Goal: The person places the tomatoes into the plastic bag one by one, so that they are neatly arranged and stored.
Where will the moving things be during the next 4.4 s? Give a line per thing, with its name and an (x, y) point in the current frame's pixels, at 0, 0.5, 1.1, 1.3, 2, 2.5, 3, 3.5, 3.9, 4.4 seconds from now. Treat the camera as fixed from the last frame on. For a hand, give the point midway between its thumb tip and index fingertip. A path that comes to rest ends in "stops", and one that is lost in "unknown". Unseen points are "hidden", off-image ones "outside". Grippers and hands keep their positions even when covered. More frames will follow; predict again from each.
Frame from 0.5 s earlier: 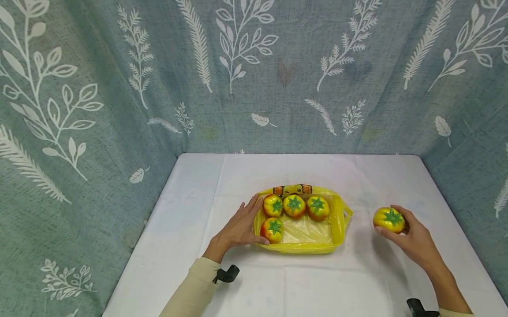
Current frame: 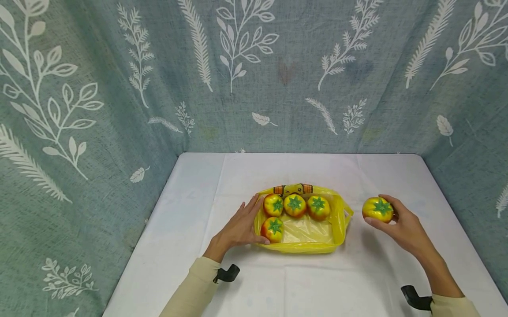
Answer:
yellow tomato with green top: (378, 210) (360, 204) (336, 203) (327, 202) (310, 204) (300, 210) (297, 213) (296, 218) (296, 222) (296, 226)
right hand: (363, 207) (345, 200) (320, 200) (312, 202) (294, 202) (285, 210) (283, 213) (280, 218) (281, 221) (280, 225)

